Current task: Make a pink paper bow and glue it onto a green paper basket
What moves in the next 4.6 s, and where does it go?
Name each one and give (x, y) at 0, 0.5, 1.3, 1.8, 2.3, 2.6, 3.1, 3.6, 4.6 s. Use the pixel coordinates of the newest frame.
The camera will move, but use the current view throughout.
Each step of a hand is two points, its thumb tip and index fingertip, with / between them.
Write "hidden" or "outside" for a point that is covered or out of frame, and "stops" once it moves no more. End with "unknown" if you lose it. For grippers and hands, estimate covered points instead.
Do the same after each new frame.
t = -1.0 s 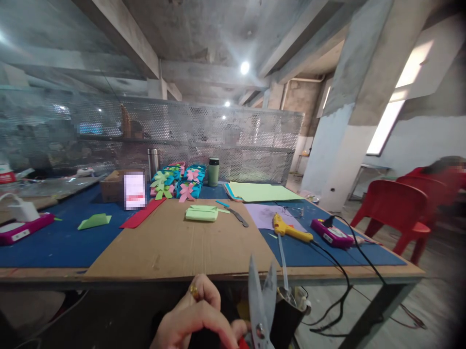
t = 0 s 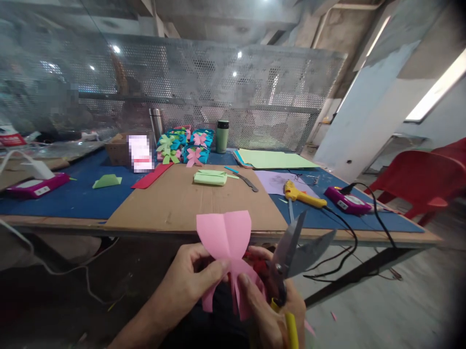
yellow and red handled scissors: (280, 276) (268, 274) (243, 303) (240, 303) (239, 301) (239, 301) (240, 302) (240, 303) (241, 306)
pink paper bow cutout: (230, 260) (218, 252) (190, 230) stops
left hand: (232, 261)/(232, 274) (222, 250)/(218, 265) (193, 229)/(189, 243) (195, 231)/(190, 246) stops
right hand: (243, 270)/(249, 251) (240, 275)/(243, 253) (233, 334)/(223, 296) (229, 331)/(222, 304) (230, 332)/(223, 299) (229, 332)/(222, 304) (231, 334)/(223, 305) stops

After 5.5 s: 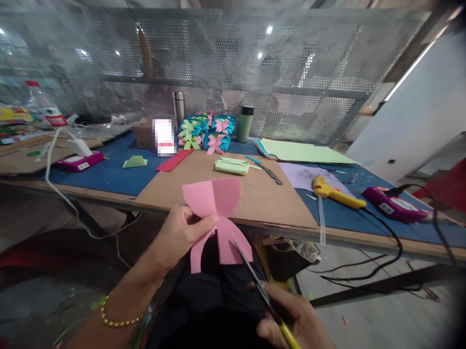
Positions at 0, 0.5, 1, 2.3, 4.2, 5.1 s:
yellow and red handled scissors: (264, 295) (264, 293) (264, 291) (266, 293) (303, 263) (280, 268)
pink paper bow cutout: (217, 219) (220, 222) (225, 226) (227, 233) (236, 223) (242, 229)
left hand: (222, 219)/(216, 229) (222, 220)/(216, 233) (228, 225)/(220, 235) (226, 236)/(222, 244) (242, 220)/(232, 232) (254, 225)/(248, 235)

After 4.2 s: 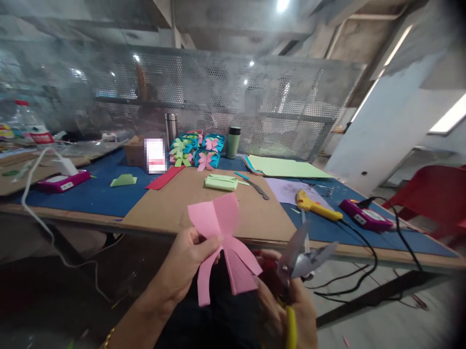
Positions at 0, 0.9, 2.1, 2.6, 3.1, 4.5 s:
yellow and red handled scissors: (287, 277) (265, 285) (262, 285) hidden hidden (275, 251)
pink paper bow cutout: (223, 240) (229, 246) (230, 255) (206, 231) (212, 236) (217, 232)
left hand: (229, 237)/(219, 250) (239, 242)/(235, 252) (239, 253)/(236, 254) (213, 231)/(211, 229) (218, 240)/(216, 233) (214, 299)/(217, 303)
right hand: (252, 273)/(259, 255) (242, 271)/(241, 250) (244, 269)/(244, 245) unknown

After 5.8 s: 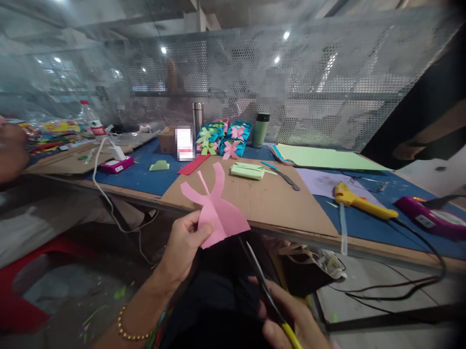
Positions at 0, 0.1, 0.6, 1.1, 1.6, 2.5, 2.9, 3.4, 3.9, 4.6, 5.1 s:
yellow and red handled scissors: (267, 295) (265, 289) (261, 284) (262, 286) (269, 281) (268, 281) (270, 280) (272, 278) (272, 278) (281, 283) (278, 283)
pink paper bow cutout: (214, 207) (215, 206) (224, 211) (226, 212) (224, 213) (223, 213) (221, 213) (221, 214) (226, 216) (228, 221) (231, 227)
left hand: (218, 224)/(220, 220) (218, 224)/(221, 223) (225, 231)/(225, 236) (227, 234)/(229, 236) (225, 234)/(223, 241) (224, 234)/(221, 242) (223, 236)/(222, 241) (220, 237)/(223, 239) (225, 242)/(234, 238) (222, 248)/(225, 252) (226, 254)/(229, 260)
right hand: (261, 323)/(249, 282) (256, 317)/(245, 277) (247, 304)/(239, 272) (247, 304)/(242, 273) (255, 301)/(249, 272) (256, 301)/(248, 275) (259, 304)/(253, 284) (263, 310)/(257, 290) (265, 305)/(259, 294) (275, 315)/(260, 291) (271, 314)/(260, 298)

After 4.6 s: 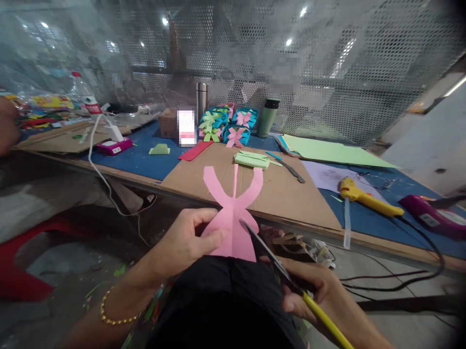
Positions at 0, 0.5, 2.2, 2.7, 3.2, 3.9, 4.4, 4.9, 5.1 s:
yellow and red handled scissors: (284, 273) (282, 273) (282, 276) (284, 279) (285, 278) (299, 269) (308, 266) (287, 279) (268, 269)
pink paper bow cutout: (234, 209) (237, 215) (237, 222) (240, 226) (232, 217) (249, 215) (255, 219) (264, 227) (262, 226)
left hand: (226, 236)/(229, 241) (231, 242)/(233, 248) (225, 246)/(234, 250) (228, 248)/(229, 256) (224, 240)/(226, 242) (253, 238)/(254, 240) (264, 241)/(267, 233) (263, 239)/(254, 247) (267, 239)/(264, 251)
right hand: (279, 304)/(261, 278) (275, 303)/(261, 286) (273, 308)/(267, 294) (275, 309)/(272, 301) (282, 318)/(266, 285) (264, 257)/(273, 234) (270, 251)/(278, 233) (267, 259)/(273, 235) (264, 264)/(275, 229)

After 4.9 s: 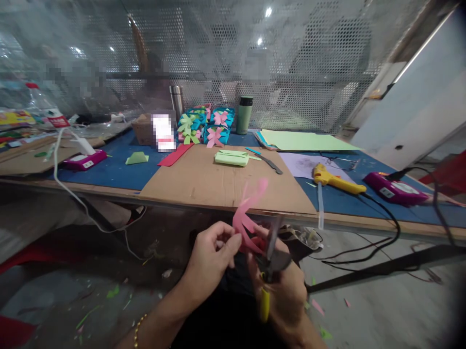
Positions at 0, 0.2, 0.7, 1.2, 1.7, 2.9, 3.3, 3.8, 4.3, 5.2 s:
yellow and red handled scissors: (269, 268) (252, 262) (235, 262) (232, 267) (277, 250) (264, 266) (260, 263) (260, 262) (261, 263) (266, 259)
pink paper bow cutout: (245, 221) (242, 221) (221, 223) (216, 222) (229, 234) (209, 195) (214, 199) stops
left hand: (243, 233)/(237, 242) (245, 232)/(246, 244) (238, 234)/(235, 231) (230, 234)/(227, 242) (242, 246)/(238, 257) (217, 215)/(215, 227) (221, 220)/(221, 231) stops
right hand: (251, 252)/(253, 228) (249, 257)/(254, 222) (244, 255)/(258, 224) (241, 255)/(251, 232) (251, 249)/(257, 222) (255, 289)/(243, 256) (249, 282)/(240, 254) (248, 278)/(239, 257) (251, 281)/(240, 259) (260, 285)/(251, 267)

